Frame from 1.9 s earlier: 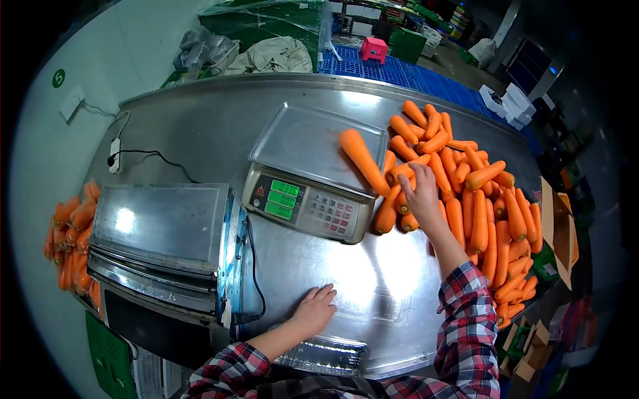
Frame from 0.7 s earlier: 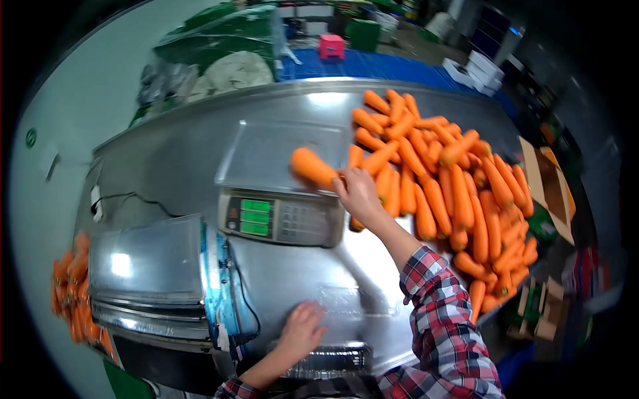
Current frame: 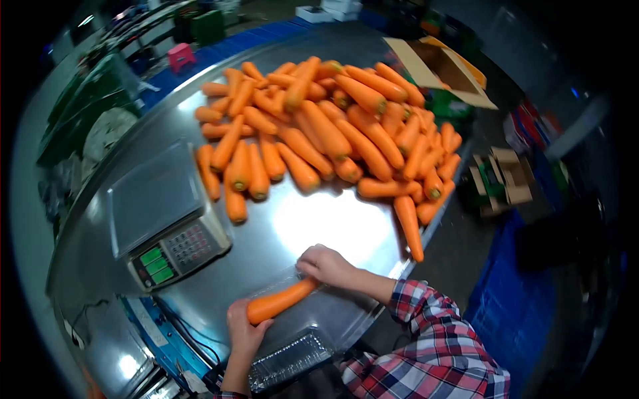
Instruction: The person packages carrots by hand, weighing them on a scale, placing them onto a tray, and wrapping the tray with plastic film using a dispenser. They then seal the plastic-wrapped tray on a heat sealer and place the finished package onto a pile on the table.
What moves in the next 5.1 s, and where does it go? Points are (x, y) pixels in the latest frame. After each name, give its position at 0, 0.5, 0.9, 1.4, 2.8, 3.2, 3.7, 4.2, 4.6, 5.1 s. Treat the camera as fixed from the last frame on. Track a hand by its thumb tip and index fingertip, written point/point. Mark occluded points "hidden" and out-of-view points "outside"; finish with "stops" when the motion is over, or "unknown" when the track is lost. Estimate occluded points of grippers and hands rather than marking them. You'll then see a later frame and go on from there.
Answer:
thick orange carrot: (282, 300) (280, 300) (282, 307) (280, 315) (114, 380) (121, 379) (121, 379) (121, 379) (123, 384) outside
orange carrot: (387, 189) (387, 189) (343, 173) (295, 295) (104, 368) (110, 368) (110, 368) (110, 368) (111, 373) outside
clear plastic tray: (280, 297) (280, 297) (280, 297) (285, 311) (110, 377) (117, 375) (117, 375) (117, 375) (118, 379) outside
clear plastic wrap film: hidden hidden hidden hidden (148, 396) (148, 396) (148, 393) (113, 346) (129, 360) (155, 398)
left hand: (269, 323)/(248, 300) (267, 325)/(250, 303) (265, 326)/(248, 303) (261, 331)/(244, 306) outside/(96, 383) outside/(98, 388) outside (87, 374)/(92, 374) (97, 381)/(98, 380) outside
right hand: (300, 265)/(301, 260) (382, 208)/(376, 198) (358, 204)/(341, 191) (323, 294)/(322, 277) (111, 353)/(119, 355) (140, 378)/(146, 377) (149, 394)/(156, 395) (102, 340)/(106, 337) (110, 362)/(114, 354) outside

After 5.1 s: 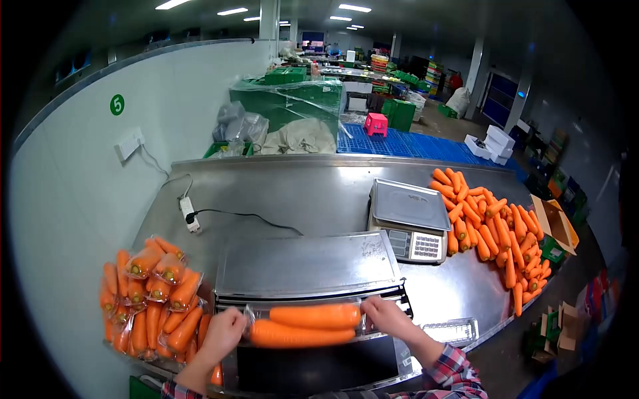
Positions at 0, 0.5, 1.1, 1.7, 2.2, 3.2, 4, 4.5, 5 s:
thick orange carrot: (300, 335) (310, 387) (289, 398) outside hidden hidden hidden (259, 222) (259, 222)
orange carrot: (316, 316) (306, 371) outside (296, 381) hidden hidden hidden hidden hidden
clear plastic tray: (305, 326) (306, 379) (312, 398) (288, 390) hidden hidden hidden (259, 222) (259, 222)
tapered orange carrot: (503, 233) (503, 233) (503, 233) (503, 233) (503, 233) (503, 233) (504, 230) (445, 213) (445, 214)
clear plastic tray: hidden hidden hidden hidden hidden (493, 314) (463, 283) (460, 281) (468, 290)
clear plastic wrap film: (305, 321) (314, 311) (314, 311) (314, 311) (314, 311) hidden hidden hidden hidden
left hand: (245, 317)/(241, 323) (271, 373)/(275, 380) (268, 344)/(275, 351) (240, 375)/(252, 379) (231, 245)/(236, 246) (467, 335)/(472, 326) (441, 310)/(442, 297) (441, 309)/(446, 297) (449, 310)/(454, 302)
right hand: (364, 304)/(363, 314) (343, 346)/(345, 342) (301, 387)/(297, 395) (328, 350)/(314, 364) (397, 355)/(386, 354) (464, 342)/(464, 339) (502, 239)/(508, 236) (451, 228)/(456, 214) (468, 224)/(471, 215)

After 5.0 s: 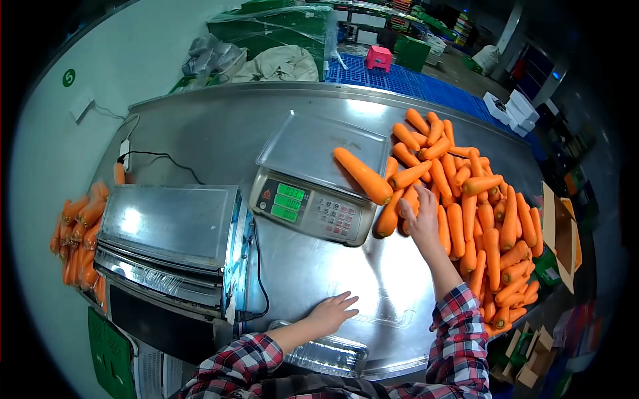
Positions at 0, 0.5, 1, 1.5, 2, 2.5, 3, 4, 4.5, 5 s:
tapered orange carrot: (363, 176) (360, 174) (356, 212) (375, 296) (363, 307) (354, 317) (345, 311) (283, 299) (129, 237) (122, 237)
orange carrot: (388, 214) (388, 214) (388, 214) (388, 214) (389, 214) (398, 271) (375, 316) (322, 289) (140, 220) (137, 220)
clear plastic tray: (369, 306) (369, 306) (369, 306) (369, 306) (369, 306) (369, 306) (363, 319) (291, 304) (126, 233) (122, 232)
left hand: (341, 319)/(355, 311) (347, 319)/(354, 309) (345, 289)/(340, 266) (362, 319)/(365, 292) (340, 314)/(354, 295) (330, 314)/(344, 293) (328, 309)/(333, 283) (237, 302)/(239, 259) (109, 240)/(108, 222) (106, 258)/(106, 258)
right hand: (403, 203)/(417, 187) (384, 180)/(400, 164) (362, 246)/(375, 231) (414, 275)/(409, 272) (387, 228)/(398, 235) (409, 303)/(408, 279) (389, 340)/(398, 319) (371, 321)/(370, 317) (167, 243)/(174, 241) (167, 278)/(174, 283)

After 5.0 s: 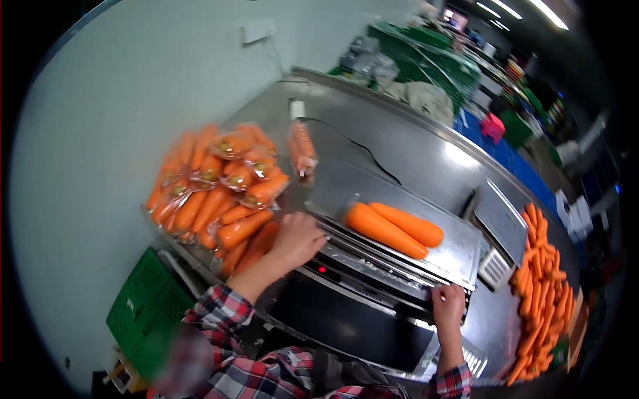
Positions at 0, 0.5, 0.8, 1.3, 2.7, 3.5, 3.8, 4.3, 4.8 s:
tapered orange carrot: (384, 230) (384, 230) (384, 230) (381, 232) (344, 327) (338, 373) (336, 372) (317, 267) hidden
orange carrot: (408, 224) (408, 224) (408, 224) (408, 222) (365, 314) (376, 379) (362, 357) (342, 231) hidden
clear plastic tray: (393, 229) (393, 229) (393, 229) (393, 228) (353, 320) (365, 373) (351, 361) (331, 248) (303, 152)
clear plastic wrap film: (374, 269) (421, 189) (404, 222) (398, 223) (352, 316) (349, 359) (417, 286) stops
left hand: (321, 241)/(316, 240) (359, 137)/(364, 152) (374, 198)/(368, 193) (363, 170)/(355, 173) (287, 291)/(283, 303) (340, 298)/(345, 295) (387, 353)/(399, 345) (271, 202)/(287, 223) (281, 137)/(275, 135)
right hand: (435, 289)/(440, 294) (500, 216)/(495, 218) (446, 233)/(442, 234) (445, 238)/(441, 246) (411, 326)/(414, 328) (380, 361)/(359, 352) (402, 327)/(373, 326) (417, 317)/(409, 301) (448, 364)/(448, 361)

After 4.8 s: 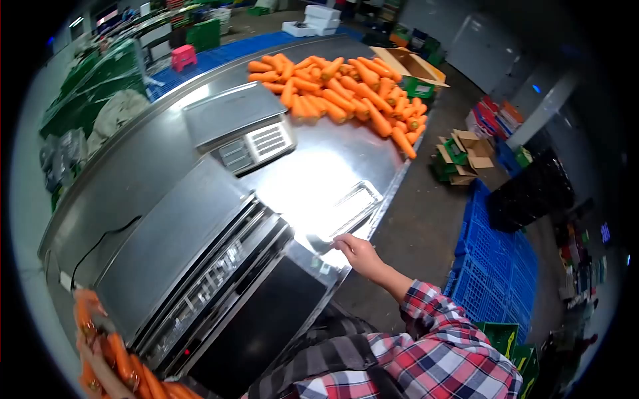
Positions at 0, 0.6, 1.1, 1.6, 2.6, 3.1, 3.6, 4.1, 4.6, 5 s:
short orange carrot: hidden (313, 106) (313, 106) (320, 105) (344, 168) (343, 165) (366, 113) (366, 113) (358, 149) (355, 147)
tapered orange carrot: (377, 118) (377, 118) (377, 118) (377, 118) (376, 118) (355, 144) stops
long orange carrot: hidden (339, 102) (339, 102) (339, 102) (339, 102) (340, 101) (358, 117) (334, 150) (340, 170) (338, 171)
clear plastic tray: hidden (343, 209) (330, 180) (341, 170) (336, 183) (336, 183) (336, 183) (336, 183) (333, 187) (329, 188)
left hand: (78, 334)/(78, 336) (288, 194)/(281, 186) (320, 193)/(319, 187) (330, 168)/(322, 166) (332, 197)/(322, 178) (331, 196)/(322, 179) (362, 142)/(341, 123) (342, 157)/(330, 150) (321, 195)/(312, 181) (317, 183)/(306, 181)
right hand: (339, 243)/(337, 239) (357, 222)/(357, 217) (336, 130)/(335, 134) (322, 113)/(319, 122) (381, 123)/(378, 121) (350, 111)/(350, 106) (371, 98)/(374, 104) (359, 150)/(345, 148) (359, 171)/(348, 159) (362, 170)/(361, 168)

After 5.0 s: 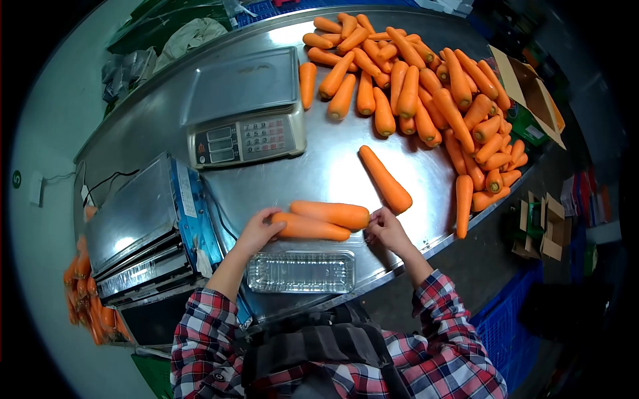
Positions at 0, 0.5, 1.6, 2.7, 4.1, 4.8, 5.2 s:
short orange carrot: (309, 227) (85, 286) hidden hidden (121, 389) (87, 371) (55, 275)
long orange carrot: (332, 213) (158, 217) (112, 236) hidden (148, 379) (116, 358) (58, 247)
clear plastic tray: (319, 222) (172, 219) hidden hidden (174, 370) (159, 352) (69, 248)
clear plastic wrap film: hidden (127, 281) hidden hidden (159, 364) hidden hidden
left hand: (284, 223)/(281, 209) (122, 245)/(123, 225) (147, 305)/(146, 292) (171, 306)/(173, 289) (130, 373)/(136, 361) (118, 342)/(134, 343) (59, 274)/(63, 264)
right hand: (370, 224)/(372, 220) (205, 215)/(208, 205) (143, 264)/(150, 263) (118, 224)/(123, 221) (140, 367)/(142, 364) (138, 333)/(149, 340) (158, 304)/(157, 295)

